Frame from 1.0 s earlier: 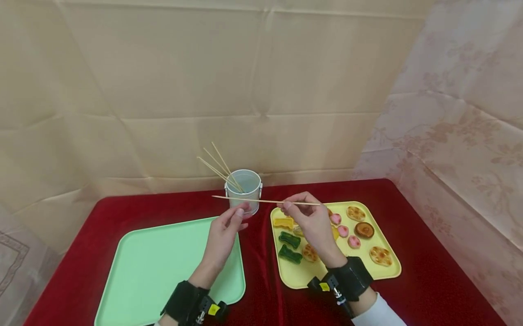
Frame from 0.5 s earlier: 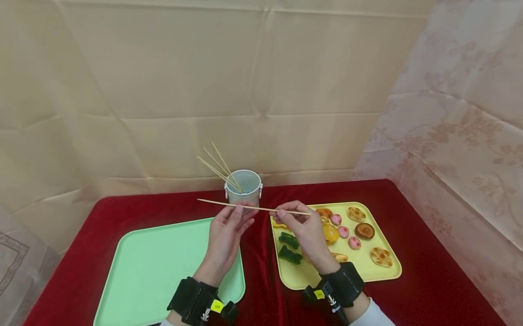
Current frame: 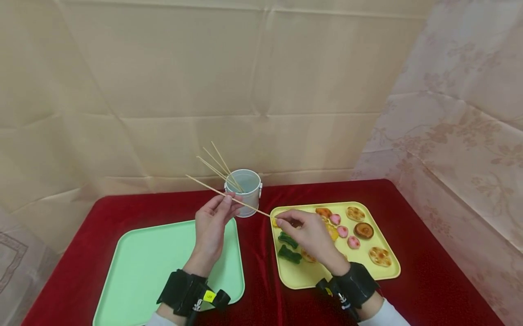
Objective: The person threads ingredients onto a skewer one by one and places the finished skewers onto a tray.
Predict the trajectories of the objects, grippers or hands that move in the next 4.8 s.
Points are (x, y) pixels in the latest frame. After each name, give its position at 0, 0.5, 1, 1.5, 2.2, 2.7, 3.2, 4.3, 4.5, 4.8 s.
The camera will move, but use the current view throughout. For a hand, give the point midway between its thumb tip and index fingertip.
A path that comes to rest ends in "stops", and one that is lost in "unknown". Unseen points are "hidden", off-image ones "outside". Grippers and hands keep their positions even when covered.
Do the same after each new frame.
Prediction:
wooden skewer: (232, 198) (239, 199) (235, 202) (237, 208) (236, 218) (237, 219) (241, 229) (244, 240) stops
yellow pepper piece: (275, 224) (275, 224) (275, 224) (275, 224) (282, 219) (285, 206) (287, 198) stops
left hand: (234, 196) (245, 202) (242, 207) (239, 221) (237, 227) (236, 230) (237, 239) (242, 247) stops
right hand: (277, 222) (266, 229) (276, 214) (288, 219) (287, 220) (288, 209) (291, 203) stops

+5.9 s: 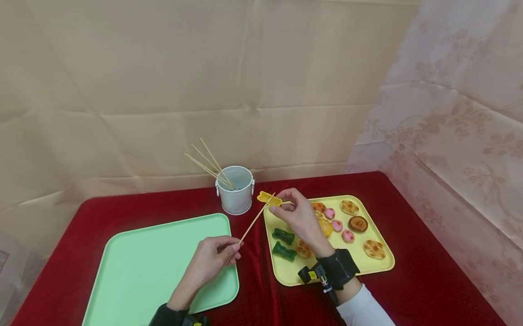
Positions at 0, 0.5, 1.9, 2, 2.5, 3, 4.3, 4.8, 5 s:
wooden skewer: (242, 239) (242, 238) (250, 229) (250, 229) (251, 227) (251, 227) (241, 225) (236, 231) (235, 235)
yellow pepper piece: (270, 199) (265, 205) (260, 214) (259, 215) (251, 224) (251, 225) (243, 222) (238, 227) (237, 232)
green pepper piece: (283, 236) (283, 236) (283, 236) (283, 236) hidden hidden (282, 236) (279, 221) (280, 215)
left hand: (242, 247) (243, 243) (248, 237) (249, 237) (251, 235) (249, 236) (240, 235) (234, 241) (234, 244)
right hand: (275, 203) (271, 207) (265, 211) (264, 212) (256, 221) (255, 221) (291, 235) (287, 222) (286, 215)

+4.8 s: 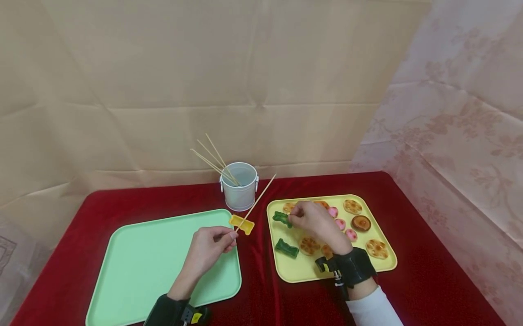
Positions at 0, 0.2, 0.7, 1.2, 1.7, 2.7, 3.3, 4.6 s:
wooden skewer: (239, 227) (238, 231) (233, 234) (237, 240) (237, 241) (237, 240) (242, 238) (247, 234)
yellow pepper piece: (242, 224) (241, 228) (236, 232) (240, 238) (241, 239) (240, 237) (247, 234) (252, 230)
green pepper piece: (283, 218) (283, 213) (283, 199) (286, 190) (284, 191) (275, 197) (277, 202) (261, 217)
left hand: (238, 237) (237, 240) (232, 243) (235, 249) (236, 250) (236, 249) (241, 243) (248, 240)
right hand: (290, 219) (290, 213) (290, 196) (294, 189) (291, 190) (283, 196) (281, 201) (266, 216)

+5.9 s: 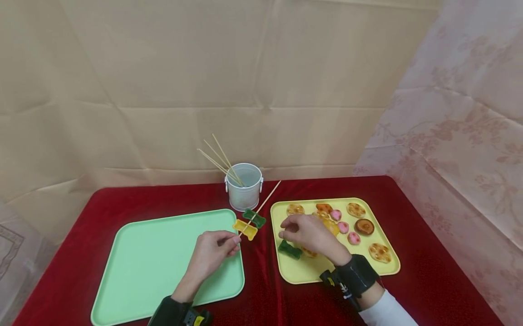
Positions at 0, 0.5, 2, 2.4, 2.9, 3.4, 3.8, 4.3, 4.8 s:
wooden skewer: (242, 232) (240, 233) (239, 233) (239, 235) (239, 238) (240, 241) stops
green pepper piece: (254, 218) (252, 219) (250, 221) (250, 221) (251, 225) (254, 229) stops
green pepper piece: (289, 250) (287, 247) (286, 205) (289, 198) (291, 193) (290, 193) (288, 192) (286, 194) (284, 194)
right hand: (281, 232) (281, 246) (290, 194) (296, 193) (299, 192) (298, 191) (297, 191) (295, 192) (292, 194)

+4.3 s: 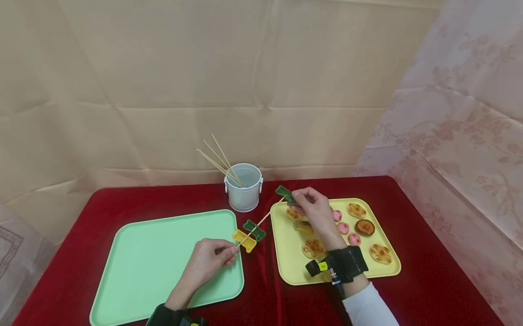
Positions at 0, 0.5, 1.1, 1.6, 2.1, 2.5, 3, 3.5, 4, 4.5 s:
wooden skewer: (240, 244) (240, 244) (240, 243) (240, 242) (240, 241) (241, 242) (242, 242) (242, 242) (244, 241) (219, 241)
yellow pepper piece: (244, 240) (243, 240) (244, 240) (243, 239) (244, 240) (245, 239) (246, 240) (246, 240) (247, 240) (219, 242)
green pepper piece: (254, 230) (254, 230) (253, 230) (254, 230) (254, 230) (256, 229) (256, 231) (256, 231) (257, 230) (228, 229)
green pepper piece: (286, 195) (284, 196) (281, 198) (279, 201) (281, 203) (273, 211) (266, 219) (264, 222) (263, 220) (235, 220)
left hand: (239, 252) (239, 251) (239, 252) (238, 251) (238, 249) (240, 250) (240, 250) (240, 250) (243, 249) (215, 253)
right hand: (295, 193) (292, 195) (289, 198) (287, 200) (285, 202) (278, 209) (272, 219) (270, 222) (269, 219) (274, 209)

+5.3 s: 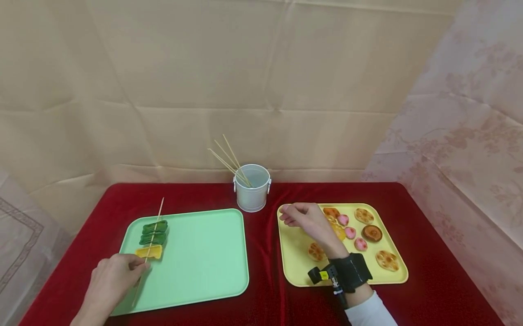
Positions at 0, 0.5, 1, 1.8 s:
wooden skewer: (150, 249) (139, 257) stops
green pepper piece: (153, 239) (144, 245) stops
green pepper piece: (155, 228) (145, 234) stops
left hand: (149, 269) (140, 274) (152, 237) (211, 200)
right hand: (283, 209) (283, 209) (285, 207) (248, 168)

